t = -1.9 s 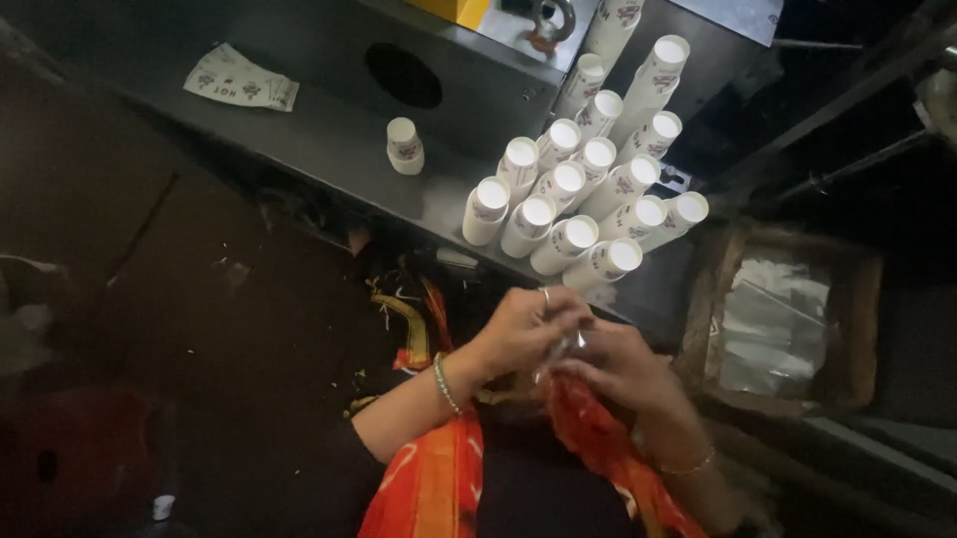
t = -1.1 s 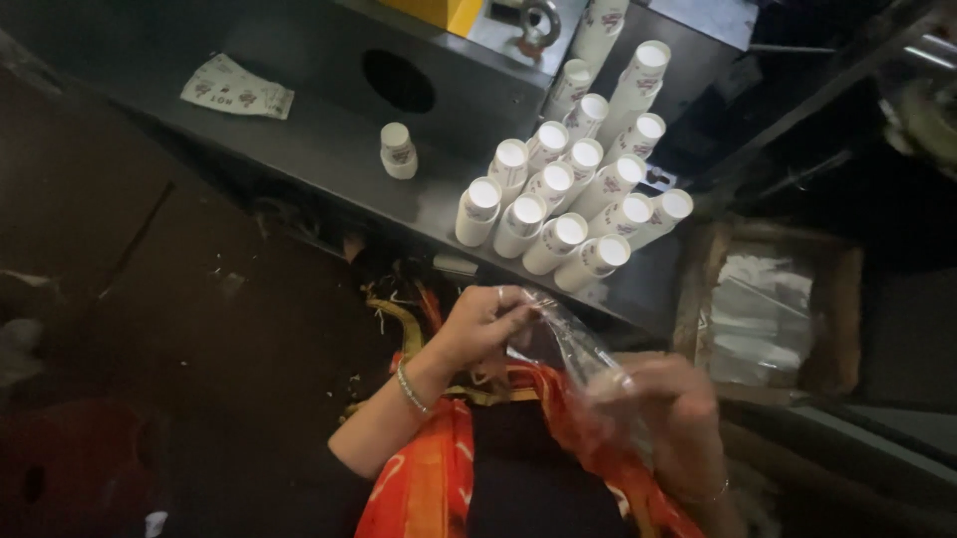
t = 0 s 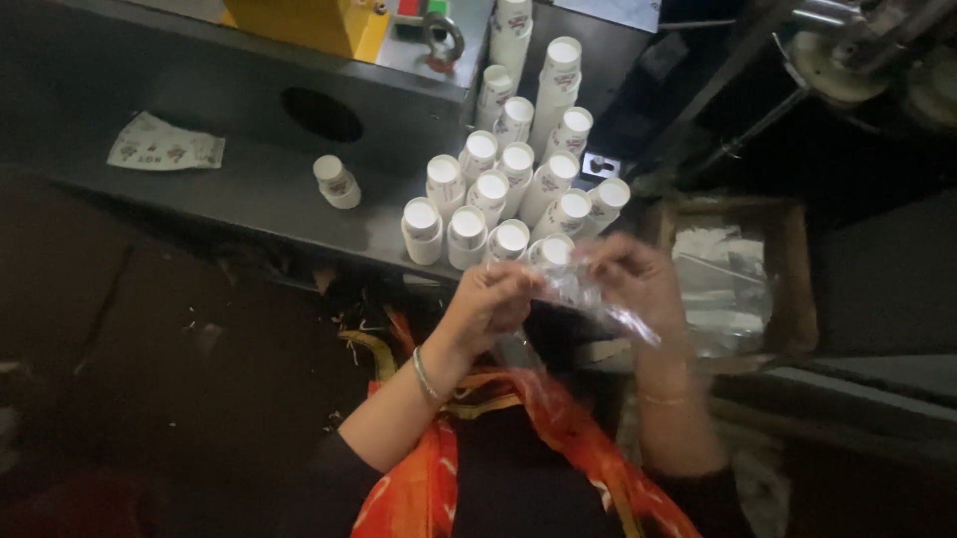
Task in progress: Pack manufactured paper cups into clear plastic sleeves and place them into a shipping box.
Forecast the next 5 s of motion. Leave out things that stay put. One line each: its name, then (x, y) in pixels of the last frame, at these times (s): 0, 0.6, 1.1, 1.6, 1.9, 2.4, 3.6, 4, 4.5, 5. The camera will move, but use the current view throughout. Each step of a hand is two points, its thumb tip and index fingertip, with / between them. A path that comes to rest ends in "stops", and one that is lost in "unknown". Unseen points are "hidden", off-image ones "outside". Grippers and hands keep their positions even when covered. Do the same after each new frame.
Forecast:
stack of white paper cups: (549, 260) (549, 339) (553, 403) (747, 463) hidden hidden hidden hidden hidden hidden
clear plastic sleeve: (595, 299) (551, 359) (557, 395) (747, 463) hidden hidden hidden hidden hidden hidden
clear plastic sleeve: hidden hidden hidden (508, 336) (524, 333) (512, 341) (593, 364) (595, 424) (595, 354) (628, 242)
left hand: (520, 280)/(533, 284) (522, 297)/(526, 289) (573, 388)/(581, 363) (523, 307)/(529, 313) (533, 316)/(538, 320) (516, 315)/(531, 308) (588, 337)/(599, 314) (562, 352)/(558, 354) (557, 351)/(562, 350) (536, 304)/(543, 295)
right hand: (592, 262)/(591, 265) (556, 279)/(556, 273) (608, 297)/(610, 300) (735, 380)/(742, 367) (593, 235)/(600, 219) (579, 277)/(586, 266) (630, 341)/(617, 344) (611, 363)/(611, 355) (610, 317)/(597, 317) (605, 257)/(616, 247)

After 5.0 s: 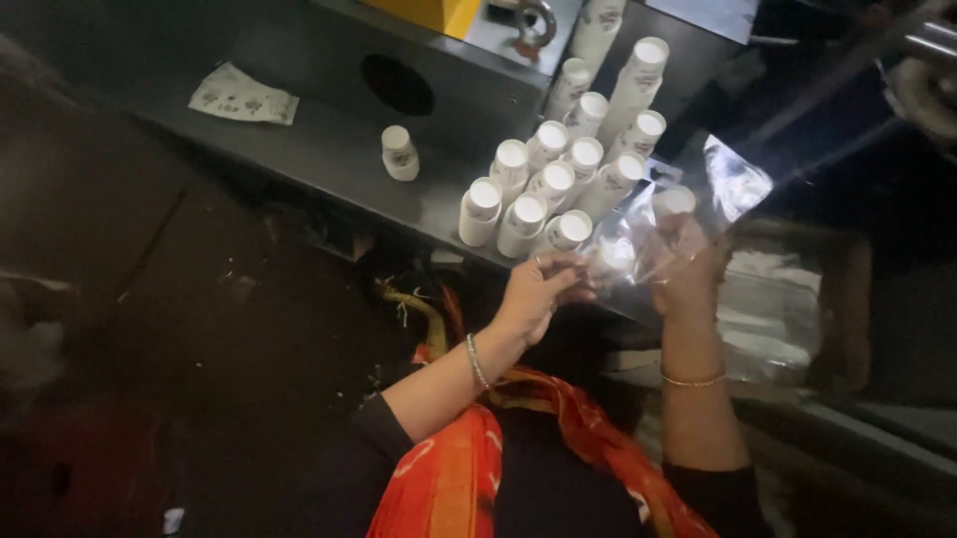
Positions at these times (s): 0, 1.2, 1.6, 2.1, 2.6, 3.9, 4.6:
stack of white paper cups: (607, 260) (642, 368) hidden hidden hidden hidden hidden
stack of white paper cups: (668, 209) (668, 209) (668, 209) (585, 249) (601, 232) stops
clear plastic sleeve: (676, 217) (647, 372) hidden hidden hidden hidden hidden
single printed paper cup: (663, 181) (663, 181) (663, 181) (663, 181) (655, 199) (658, 24) hidden
left hand: (574, 270)/(581, 262) (617, 364)/(628, 333) (588, 313)/(587, 306) (563, 317)/(562, 311) (563, 316)/(562, 312) (552, 323)/(555, 319) (492, 526)/(493, 518)
right hand: (649, 232)/(662, 223) (656, 396)/(657, 364) (716, 302)/(722, 279) (602, 264)/(612, 244) (651, 209)/(668, 188) (659, 19)/(648, 15) (670, 396)/(663, 386)

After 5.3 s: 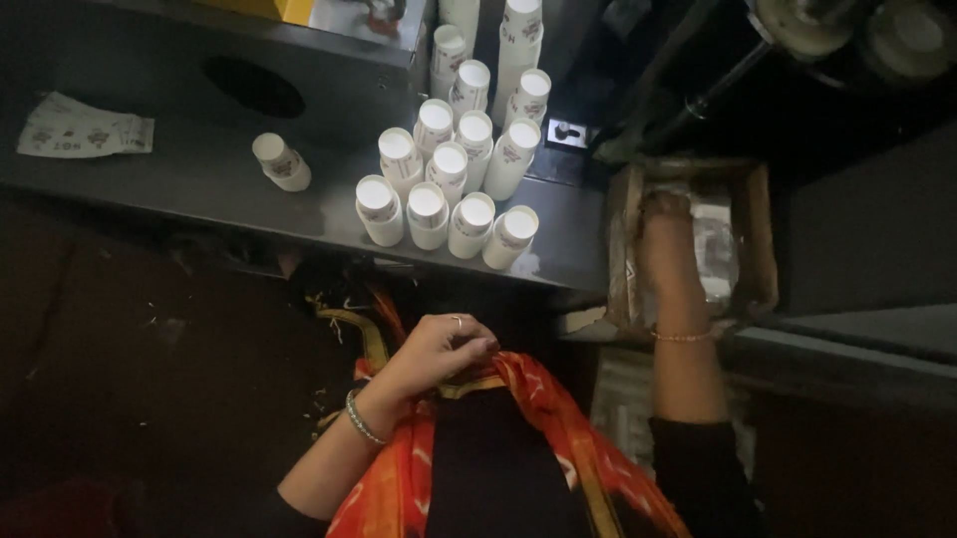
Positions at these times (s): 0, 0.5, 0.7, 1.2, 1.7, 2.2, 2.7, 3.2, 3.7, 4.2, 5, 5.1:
stack of white paper cups: (510, 238) (510, 238) (510, 238) (510, 238) (510, 238) (510, 238) (499, 329) (490, 384) (728, 427) hidden hidden hidden
clear plastic sleeve: hidden (668, 209) (614, 274) (564, 337) (583, 352) (606, 214) (506, 351) (504, 375) (730, 428) hidden hidden hidden
clear plastic sleeve: hidden hidden hidden hidden hidden hidden hidden hidden hidden hidden (719, 190) (667, 235)
left hand: (487, 342)/(495, 343) (519, 292)/(522, 284) (565, 280)/(549, 236) (531, 302)/(538, 286) (524, 329)/(511, 330) (491, 229)/(497, 228) (493, 275)/(496, 265) (539, 361)/(541, 332) (536, 294)/(527, 289) (517, 304)/(511, 301) (546, 264)/(546, 252) (557, 256)/(556, 238)
right hand: (648, 229)/(645, 203) (700, 199)/(700, 198) (645, 241)/(648, 244) (582, 294)/(570, 302) (513, 310)/(520, 310) (536, 193)/(534, 190) (518, 268)/(515, 261) (543, 306)/(548, 296) (715, 337)/(721, 335) (663, 209)/(656, 192) (744, 196)/(741, 216) (691, 224)/(692, 220)

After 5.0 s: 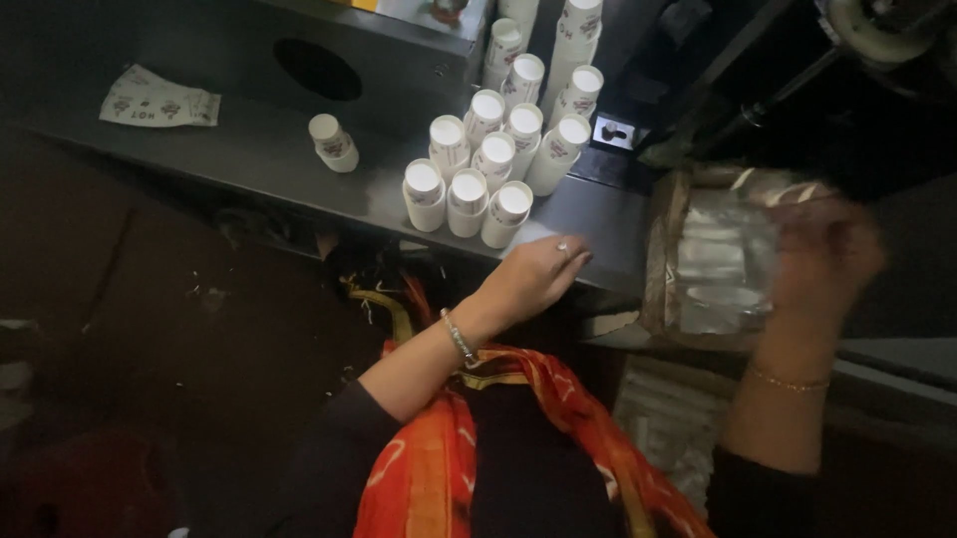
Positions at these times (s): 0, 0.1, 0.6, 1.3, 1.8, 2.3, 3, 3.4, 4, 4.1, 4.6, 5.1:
stack of white paper cups: (556, 154) (556, 154) (556, 154) (541, 224) (542, 221) (542, 221) (537, 307) (552, 360) (760, 456) (780, 470) hidden hidden
clear plastic sleeve: (778, 202) (716, 244) (561, 301) (546, 341) (546, 344) (562, 331) (540, 322) (552, 355) (760, 456) (780, 470) hidden hidden
left hand: (585, 262)/(587, 250) (597, 255)/(598, 237) (546, 267)/(541, 281) (536, 335)/(536, 329) (518, 301)/(530, 289) (558, 347)/(565, 339) (511, 268)/(511, 264) (541, 294)/(559, 298) (518, 279)/(514, 276) (522, 269)/(516, 268) (570, 272)/(559, 272) (482, 277)/(489, 282)
right hand: (804, 210)/(798, 231) (742, 234)/(744, 230) (589, 265)/(582, 258) (549, 232)/(566, 211) (578, 314)/(564, 308) (545, 271)/(552, 280) (541, 248)/(540, 242) (561, 303)/(567, 281) (735, 404)/(740, 403) (789, 374)/(785, 378) outside outside

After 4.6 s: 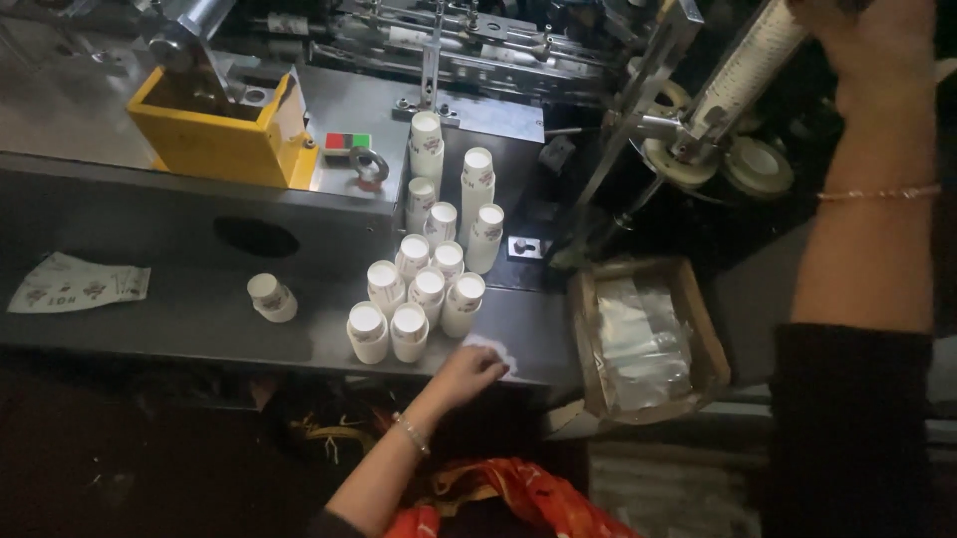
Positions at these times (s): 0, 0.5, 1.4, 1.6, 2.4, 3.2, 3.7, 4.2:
long stack of paper cups: (743, 78) (711, 55) (476, 349) (494, 310) (501, 318) (508, 313) (559, 305) (564, 301)
left hand: (506, 369)/(497, 372) (426, 390)/(434, 393) (392, 359)/(402, 356) (467, 390)/(455, 360) (490, 372)/(478, 336) (495, 367)/(475, 345) (493, 378)/(487, 348) (476, 383)/(480, 363)
right hand: (811, 1)/outside (680, 81)/(692, 47) (566, 314)/(558, 303) (533, 290)/(532, 264) (484, 362)/(482, 323) (491, 365)/(489, 319) (514, 345)/(515, 322) (508, 345)/(513, 313)

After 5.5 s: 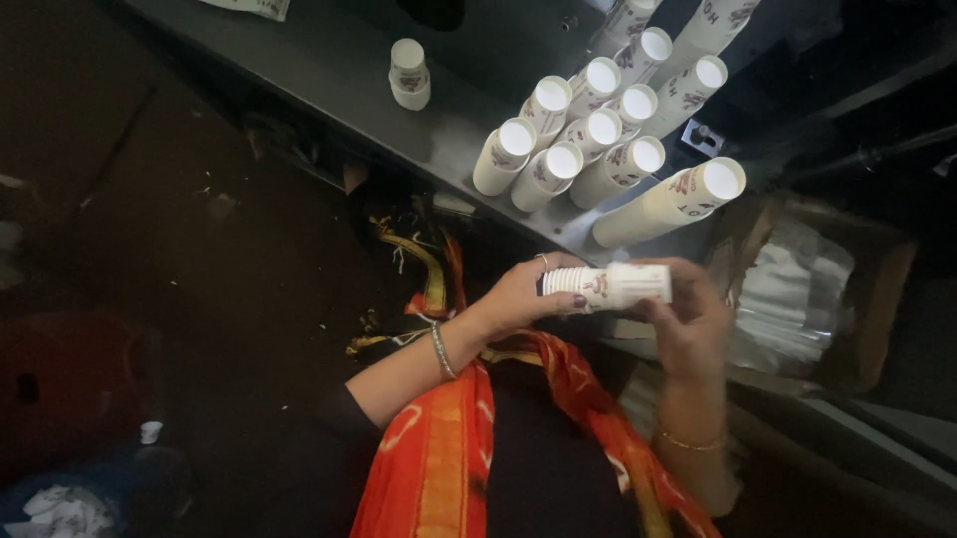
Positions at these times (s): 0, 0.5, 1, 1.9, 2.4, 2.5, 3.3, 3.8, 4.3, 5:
long stack of paper cups: (668, 203) (668, 203) (668, 203) (668, 203) (668, 203) (668, 203) (682, 246) (636, 220) (623, 199) (624, 202)
short stack of paper cups: (598, 287) (596, 299) (605, 302) (584, 298) (615, 315) (611, 318) hidden hidden hidden hidden
single printed paper cup: hidden hidden hidden (709, 248) (689, 258) (689, 258) hidden hidden hidden hidden
left hand: (578, 302)/(586, 275) (571, 291)/(595, 283) (579, 292)/(597, 285) (566, 266)/(591, 282) (585, 269)/(609, 295) (583, 268)/(606, 294) (620, 281)/(630, 242) (564, 249)/(552, 211) (547, 226)/(542, 226) (562, 227)/(561, 241)
right hand: (643, 300)/(656, 269) (678, 270)/(705, 238) (628, 322)/(626, 279) (690, 257)/(722, 234) (612, 341)/(620, 295) (600, 340)/(611, 296) (711, 284)/(676, 232) (595, 241)/(619, 194) (577, 216)/(610, 166) (583, 218)/(615, 167)

